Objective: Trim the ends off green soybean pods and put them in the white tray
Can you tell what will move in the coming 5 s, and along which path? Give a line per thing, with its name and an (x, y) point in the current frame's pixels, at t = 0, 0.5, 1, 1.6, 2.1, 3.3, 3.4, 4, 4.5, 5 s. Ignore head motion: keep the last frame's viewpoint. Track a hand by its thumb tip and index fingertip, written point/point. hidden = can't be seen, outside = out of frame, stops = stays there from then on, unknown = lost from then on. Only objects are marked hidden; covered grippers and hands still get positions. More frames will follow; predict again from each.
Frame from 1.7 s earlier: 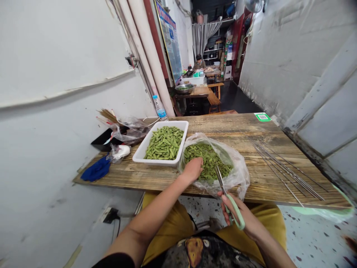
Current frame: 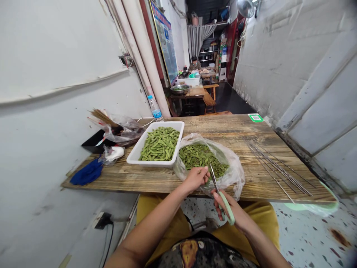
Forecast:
small handful of green soybean pods: hidden hidden hidden (199, 173) (207, 176) (212, 173) (212, 174) (205, 174) (199, 174) (204, 177)
left hand: (209, 166)/(209, 177) (206, 166)/(203, 180) (174, 141)/(173, 136) (204, 168)/(201, 173) (211, 175)/(205, 178) (212, 169)/(205, 171) (212, 170)/(205, 172) (197, 163)/(195, 164) (202, 170)/(201, 174) (208, 175)/(206, 174)
right hand: (214, 194)/(211, 195) (213, 194)/(215, 200) (217, 197)/(214, 196) (214, 198)/(211, 197) (213, 197)/(214, 202) (218, 191)/(217, 199) (218, 191)/(219, 200) (220, 195)/(214, 196) (214, 197)/(211, 199) (214, 193)/(214, 200)

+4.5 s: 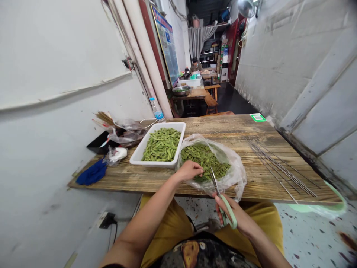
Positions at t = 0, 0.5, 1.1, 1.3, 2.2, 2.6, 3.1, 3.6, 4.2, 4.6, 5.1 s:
small handful of green soybean pods: (201, 174) (205, 177) (205, 168) (209, 172) hidden hidden hidden (202, 173) (207, 174) (196, 168) (200, 172)
left hand: (203, 170)/(203, 174) (209, 175)/(208, 174) (210, 167)/(205, 167) (214, 170)/(208, 170) (206, 178)/(209, 178) (208, 168)/(209, 170) (193, 176)/(195, 177) (205, 171)/(205, 172) (210, 173)/(208, 176) (202, 166)/(201, 164) (187, 176)/(188, 175)
right hand: (215, 197)/(212, 199) (215, 192)/(215, 199) (217, 192)/(213, 196) (217, 191)/(214, 201) (222, 196)/(216, 195) (221, 196)/(217, 197) (219, 199)/(215, 199) (213, 194)/(210, 194) (211, 196)/(211, 196) (219, 193)/(215, 193) (224, 195)/(213, 203)

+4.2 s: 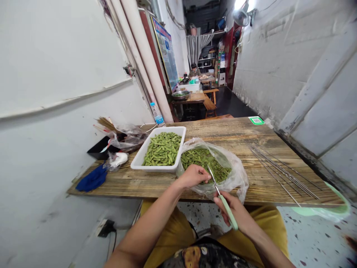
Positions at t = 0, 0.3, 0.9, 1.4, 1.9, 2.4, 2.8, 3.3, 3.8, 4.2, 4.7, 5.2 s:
scissors with pale green handles: (221, 197) (226, 197) (224, 205) (223, 203) (224, 203) (223, 204) (224, 204) (225, 206) (226, 202) (227, 199) (221, 195) (224, 197)
small handful of green soybean pods: (209, 178) (198, 172) (201, 176) (204, 179) (207, 182) (206, 181) (206, 183) (208, 182) (211, 179) (210, 174) (210, 173) hidden
left hand: (211, 177)/(209, 179) (203, 169)/(202, 168) (189, 180)/(189, 179) (205, 179)/(203, 182) (209, 184)/(206, 186) (207, 185)/(205, 187) (211, 185)/(204, 187) (211, 185)/(205, 186) (214, 179)/(210, 182) (212, 171)/(212, 180) (211, 171)/(211, 180) (189, 158)/(191, 166)
right hand: (213, 200)/(213, 200) (221, 197)/(217, 197) (226, 199)/(216, 208) (218, 204)/(214, 204) (217, 208)/(215, 204) (217, 210)/(215, 205) (219, 208)/(215, 207) (220, 208)/(217, 209) unknown

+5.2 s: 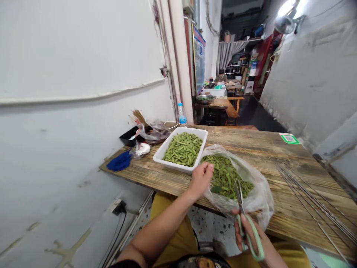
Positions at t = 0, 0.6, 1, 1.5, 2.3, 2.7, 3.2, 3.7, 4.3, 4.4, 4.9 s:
scissors with pale green handles: (243, 216) (244, 223) (247, 229) (249, 230) (248, 230) (242, 220) (240, 216) (245, 221) (242, 220) (241, 220) (248, 219)
small handful of green soybean pods: hidden hidden hidden hidden (218, 179) (224, 185) (229, 190) (228, 189) (228, 191) (228, 191) (221, 181)
left hand: (212, 164)/(212, 173) (219, 185)/(224, 182) (213, 182)/(215, 181) (218, 186)/(217, 187) (221, 183)/(221, 184) (229, 183)/(223, 183) (232, 187)/(227, 188) (231, 186)/(227, 184) (232, 189)/(229, 190) (232, 189)/(229, 190) (222, 180)/(218, 179)
right hand: (238, 214)/(233, 212) (240, 222)/(233, 220) (242, 227)/(235, 223) (244, 229)/(237, 225) (242, 229)/(237, 227) (239, 219)/(233, 219) (235, 215)/(231, 217) (241, 222)/(235, 218) (235, 220)/(231, 218) (235, 221)/(231, 218) (248, 217)/(239, 217)

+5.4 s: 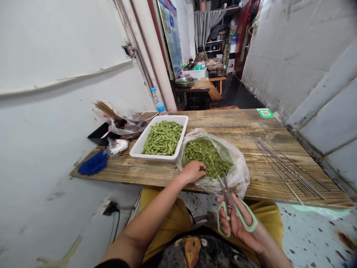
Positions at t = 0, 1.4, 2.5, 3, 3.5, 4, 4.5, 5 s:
scissors with pale green handles: (229, 201) (223, 192) (223, 192) (232, 193) (230, 193) (228, 192) (229, 194) (227, 196)
small handful of green soybean pods: hidden (207, 167) (211, 167) (213, 168) (216, 169) (216, 171) hidden hidden
left hand: (204, 170)/(205, 165) (211, 170)/(209, 170) (211, 167)/(211, 165) (217, 169)/(219, 169) (217, 165)/(212, 166) (216, 170)/(211, 170) (200, 149)/(201, 151) (200, 154)/(202, 153)
right hand: (232, 194)/(220, 200) (215, 194)/(215, 194) (220, 193)/(216, 192) (228, 194)/(224, 192) (223, 193)/(221, 192) (221, 193)/(221, 197) (227, 196)/(220, 195) (222, 197)/(218, 196)

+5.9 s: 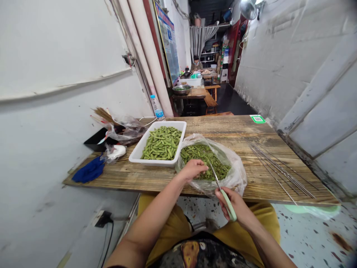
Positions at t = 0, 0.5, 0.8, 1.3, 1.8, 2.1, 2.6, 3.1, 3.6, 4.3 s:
scissors with pale green handles: (221, 191) (222, 191) (223, 193) (224, 195) (226, 197) (225, 196) (222, 193) (221, 193) (222, 193) (229, 199)
left hand: (209, 169)/(206, 170) (212, 167)/(205, 170) (211, 167)/(204, 169) (165, 133)/(166, 133) (199, 154)/(201, 155) (203, 157)/(203, 159) (210, 172)/(211, 176) (210, 165)/(207, 167) (213, 169)/(210, 171) (209, 167)/(208, 164)
right hand: (215, 193)/(216, 195) (218, 191)/(220, 202) (216, 192)/(219, 199) (220, 196)/(219, 197) (221, 198)/(219, 198) (220, 196)/(218, 197) (216, 194)/(216, 198) (218, 193)/(216, 200) (217, 193)/(219, 203) (227, 200)/(220, 200)

